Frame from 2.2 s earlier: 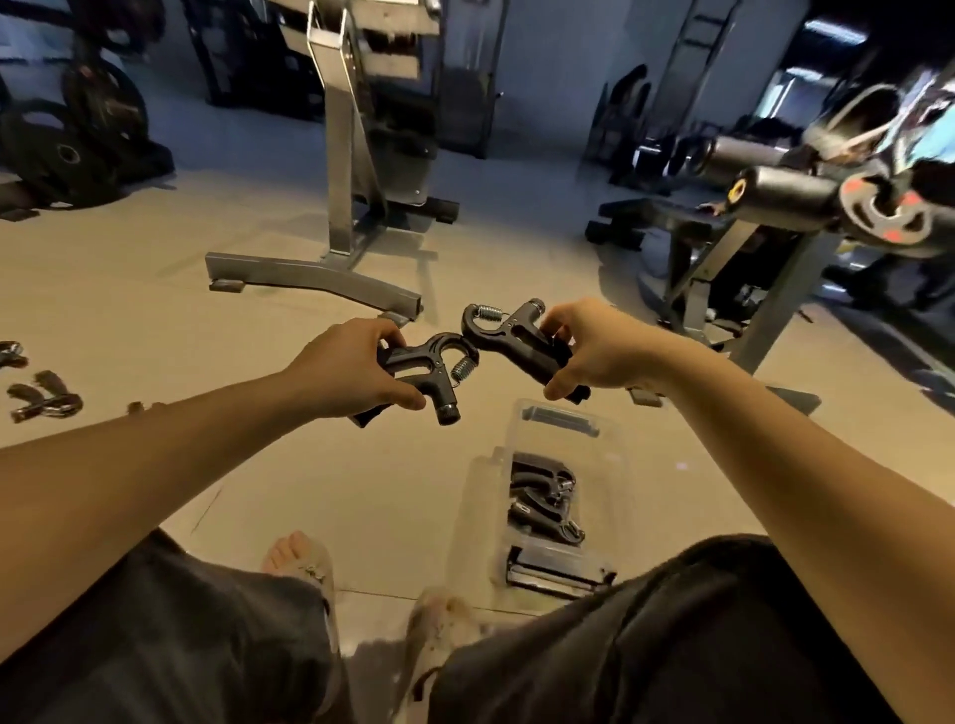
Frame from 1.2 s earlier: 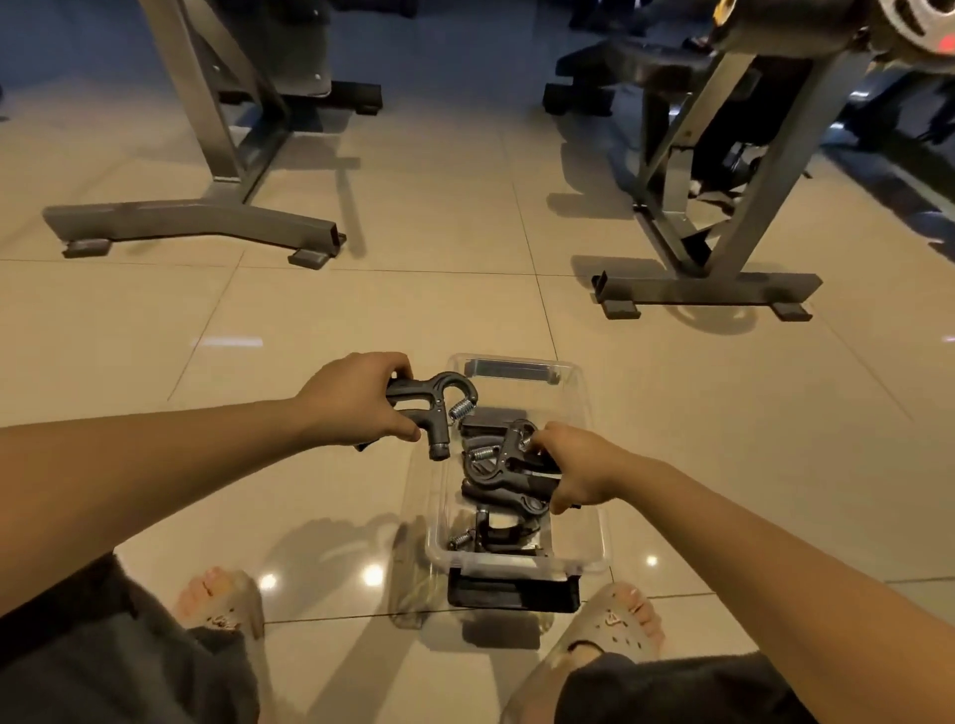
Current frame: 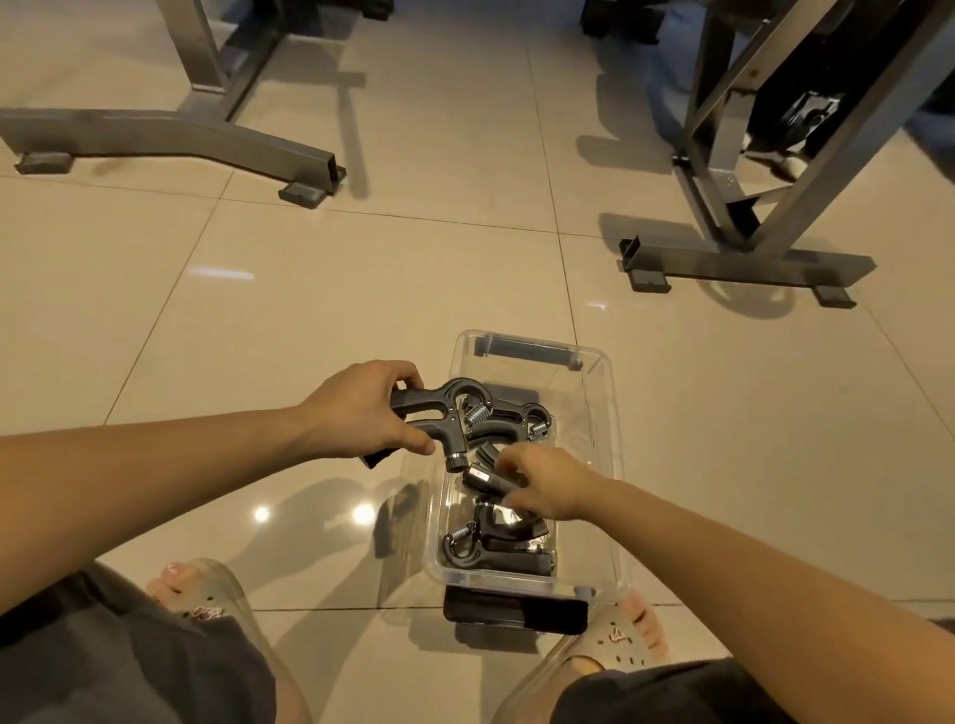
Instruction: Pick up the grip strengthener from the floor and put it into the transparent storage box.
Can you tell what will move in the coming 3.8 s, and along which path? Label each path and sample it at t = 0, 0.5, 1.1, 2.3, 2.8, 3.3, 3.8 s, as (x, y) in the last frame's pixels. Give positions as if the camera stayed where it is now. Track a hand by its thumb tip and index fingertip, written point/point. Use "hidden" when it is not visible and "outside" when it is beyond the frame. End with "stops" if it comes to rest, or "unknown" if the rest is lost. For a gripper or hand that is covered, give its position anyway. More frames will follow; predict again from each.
black grip strengthener: (437, 418) (462, 388) (487, 435) (480, 389) (488, 404) (497, 417) (503, 473)
left hand: (438, 448)/(421, 406) (457, 389)/(450, 377) (464, 378)/(466, 385) (455, 428)/(460, 346) (460, 437)/(459, 382) (476, 450)/(484, 370) (449, 491)/(461, 386)
right hand: (503, 499)/(498, 468) (500, 366)/(492, 389) (490, 379)/(490, 401) (527, 399)/(513, 376) (519, 406)/(521, 364) (507, 452)/(509, 395) (523, 499)/(526, 456)

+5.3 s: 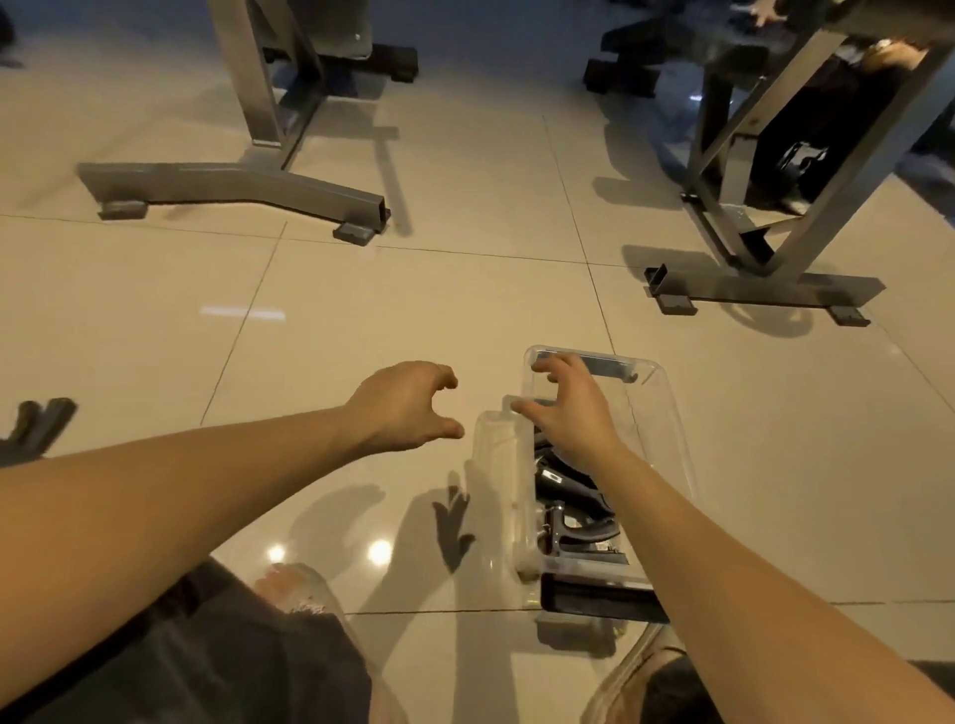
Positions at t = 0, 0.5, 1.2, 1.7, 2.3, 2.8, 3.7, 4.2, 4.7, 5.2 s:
black grip strengthener: hidden hidden outside outside outside outside outside outside (418, 500) (600, 417)
black grip strengthener: hidden (21, 452) (21, 452) (17, 449) (37, 445) (6, 457) outside (121, 603) (614, 535) (720, 476)
left hand: (466, 427)/(454, 380) outside outside outside outside outside outside outside (405, 504)/(395, 409) (580, 434)/(564, 387)
right hand: (511, 402)/(531, 369) (104, 425)/(141, 385) outside (46, 437)/(22, 422) (53, 454)/(62, 422) (19, 473)/(38, 443) outside (222, 628)/(212, 503) (640, 577)/(634, 487) (735, 513)/(736, 459)

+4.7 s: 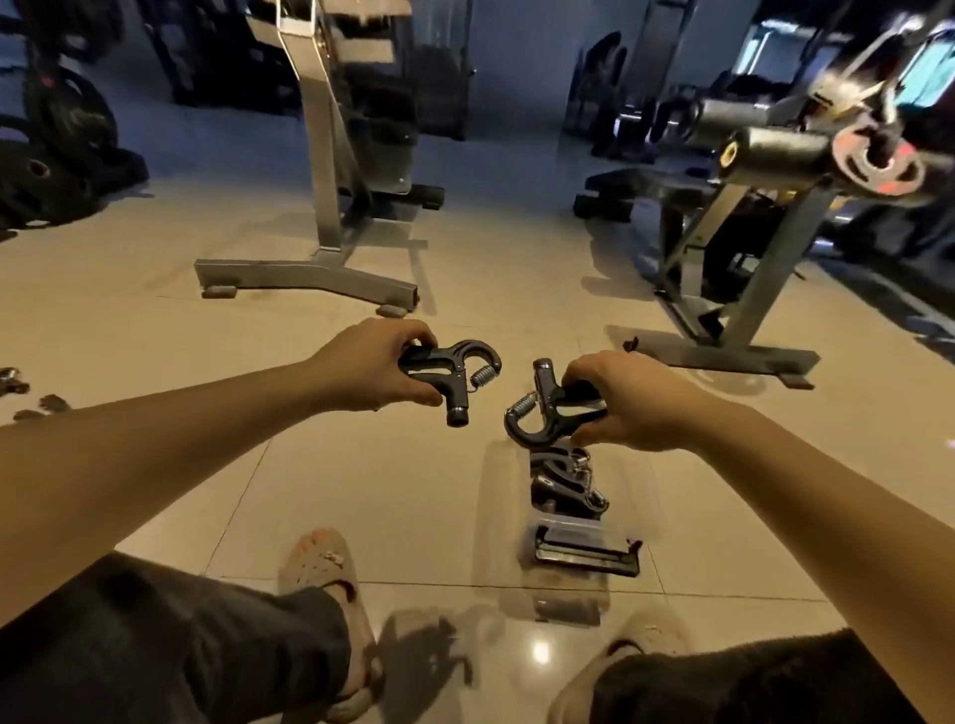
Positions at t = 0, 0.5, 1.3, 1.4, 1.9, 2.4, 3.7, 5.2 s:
black grip strengthener: (451, 373) (558, 389) (580, 428) (579, 431) (574, 442) (583, 428) (583, 428) hidden
black grip strengthener: (551, 409) (639, 427) (643, 418) (640, 417) (637, 423) (629, 410) (604, 356) (578, 434)
left hand: (440, 397)/(435, 351) (547, 407)/(536, 380) (575, 441)/(564, 415) (572, 444)/(560, 420) (564, 452)/(555, 428) (573, 414)/(560, 406) (594, 336)/(573, 319) (561, 444)/(561, 421)
right hand: (568, 437)/(564, 393) (649, 451)/(650, 420) (654, 436)/(654, 415) (650, 433)/(651, 413) (647, 438)/(645, 420) (638, 428)/(636, 409) (612, 348)/(609, 356) (632, 439)/(620, 394)

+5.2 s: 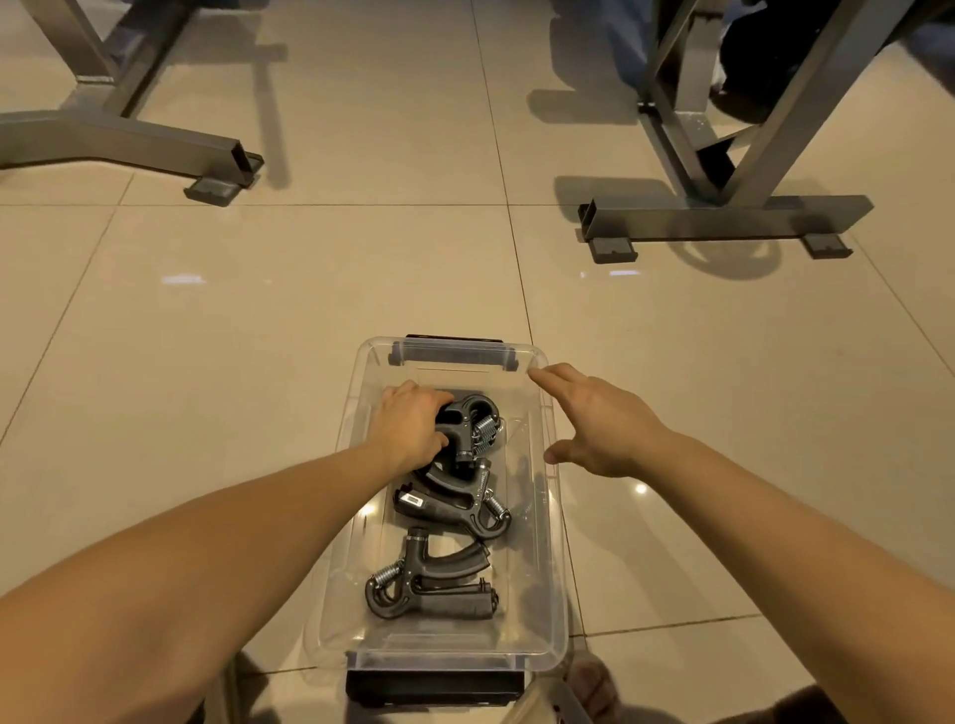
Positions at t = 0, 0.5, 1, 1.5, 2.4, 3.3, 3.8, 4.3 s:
black grip strengthener: (464, 427) (460, 427) (432, 437) stops
left hand: (446, 435)/(450, 390) (434, 429)/(444, 386) (201, 439)/(203, 383) outside outside outside outside outside
right hand: (540, 452)/(530, 363) (538, 453)/(527, 366) (305, 446)/(318, 345) outside outside outside outside outside

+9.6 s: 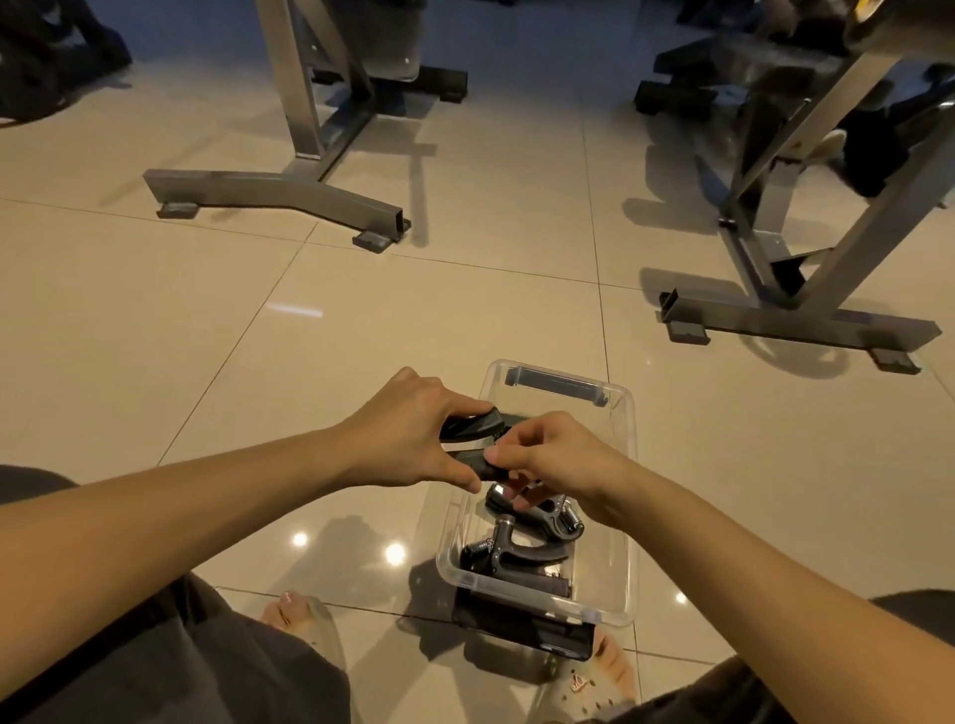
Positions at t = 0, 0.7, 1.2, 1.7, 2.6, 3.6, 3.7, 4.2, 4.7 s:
black grip strengthener: (452, 446) (474, 365) (488, 382) (517, 399) (539, 449) (545, 504) (546, 503) (523, 493) (523, 493)
left hand: (493, 476)/(497, 409) (433, 354)/(434, 367) (453, 358)/(449, 362) (500, 420)/(497, 394) (526, 477)/(520, 425) (538, 510)/(549, 468) (539, 511)/(549, 468) (499, 475)/(500, 432) (153, 418)/(158, 360)
right hand: (487, 452)/(492, 466) (512, 406)/(505, 412) (526, 372)/(539, 395) (551, 375)/(546, 386) (599, 420)/(601, 400) (614, 487)/(629, 422) (613, 488)/(628, 422) (592, 475)/(609, 433) (245, 389)/(263, 340)

